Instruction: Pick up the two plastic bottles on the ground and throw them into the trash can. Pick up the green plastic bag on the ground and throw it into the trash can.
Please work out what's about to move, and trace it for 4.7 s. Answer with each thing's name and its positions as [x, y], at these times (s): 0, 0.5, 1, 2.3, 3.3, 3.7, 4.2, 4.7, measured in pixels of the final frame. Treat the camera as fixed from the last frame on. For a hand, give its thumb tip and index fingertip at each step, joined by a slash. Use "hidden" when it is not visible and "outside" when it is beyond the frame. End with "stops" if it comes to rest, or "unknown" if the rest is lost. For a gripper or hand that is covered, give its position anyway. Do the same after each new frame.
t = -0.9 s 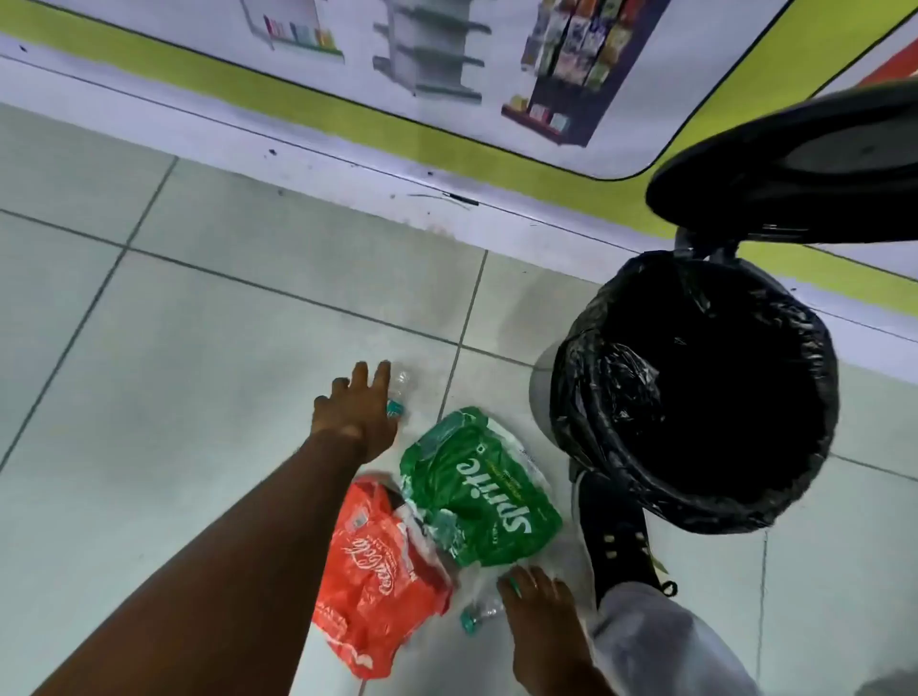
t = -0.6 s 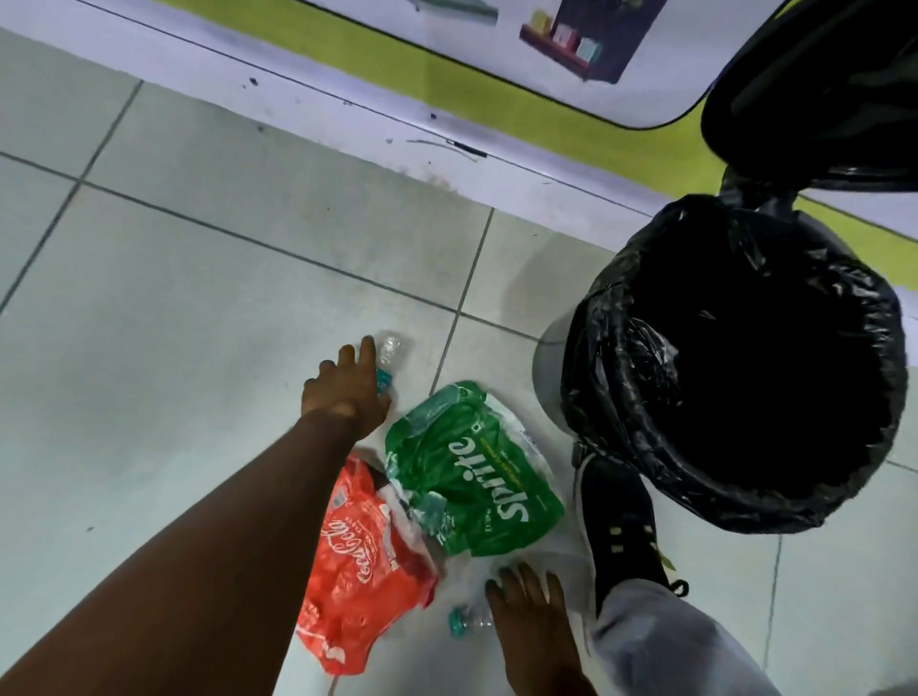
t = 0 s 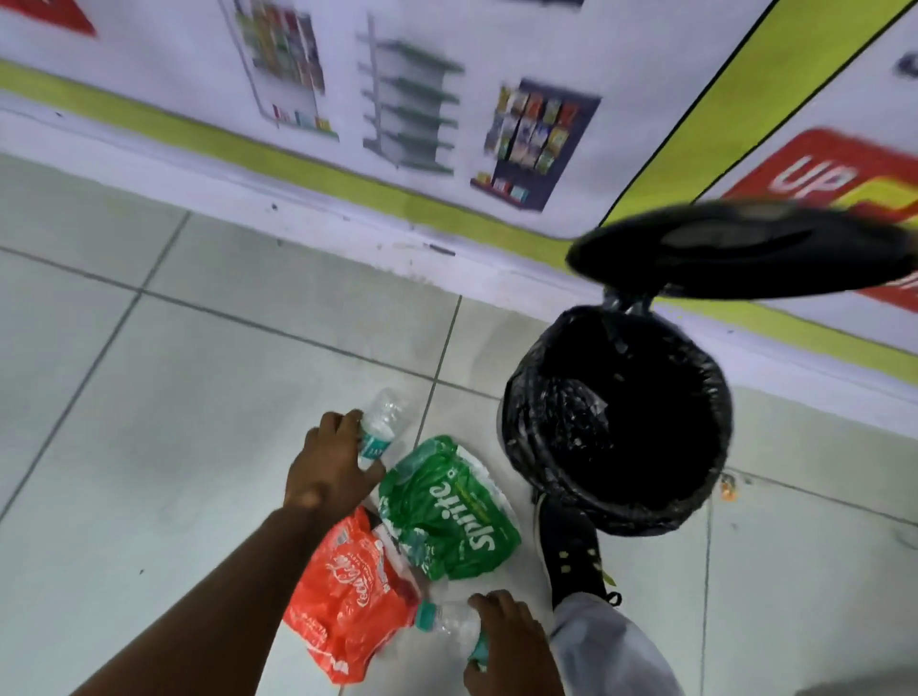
clear plastic bottle with teal label: [379, 429] [484, 304] [520, 305] [580, 425] stops
clear plastic bottle with teal label: [459, 629] [673, 457] [564, 406] stops
green Sprite plastic bag: [448, 509] [448, 509] [448, 509] [448, 509] [448, 509] [448, 509] [423, 485] [506, 425]
left hand: [382, 467]/[361, 418] [509, 354]/[499, 232] [598, 340]/[593, 203] [650, 368]/[654, 244] [303, 524]/[286, 431] [320, 560]/[307, 494] [274, 634]/[256, 564] [282, 453]/[265, 335]
right hand: [471, 664]/[460, 599] [787, 539]/[862, 455] [792, 561]/[903, 463] [912, 533]/outside [470, 577]/[463, 486] [440, 582]/[445, 522] [438, 526]/[438, 522] [598, 401]/[571, 374]

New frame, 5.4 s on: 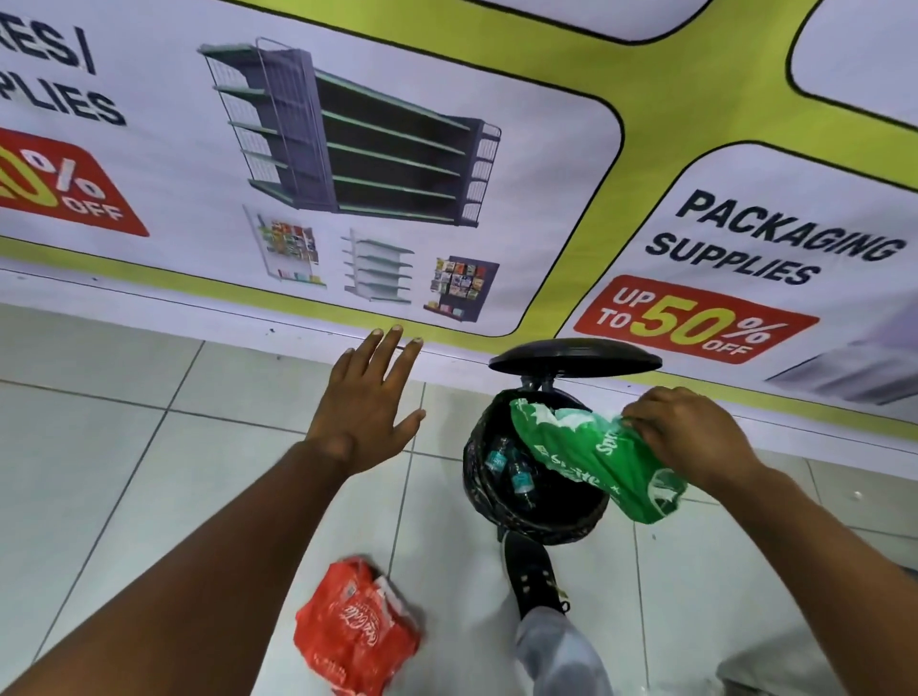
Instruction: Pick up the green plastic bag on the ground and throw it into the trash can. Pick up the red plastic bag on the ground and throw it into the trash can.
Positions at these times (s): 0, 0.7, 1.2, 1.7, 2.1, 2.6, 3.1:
green Sprite plastic bag: [600, 455] [527, 473] [527, 473] [527, 473] [527, 473] [527, 473] hidden
red Coca-Cola plastic bag: [356, 627] [356, 627] [356, 627] [367, 634] [364, 514] [547, 403] [592, 451]
left hand: [422, 410]/[412, 339] [378, 467]/[376, 405] [339, 589]/[339, 543] [340, 580]/[344, 565] [346, 504]/[360, 484] [528, 387]/[559, 370] [609, 411]/[623, 381]
right hand: [637, 426]/[625, 419] [502, 437]/[495, 386] [418, 508]/[410, 467] [403, 512]/[391, 471] [449, 450]/[450, 396] [673, 382]/[694, 322] [729, 413]/[752, 364]

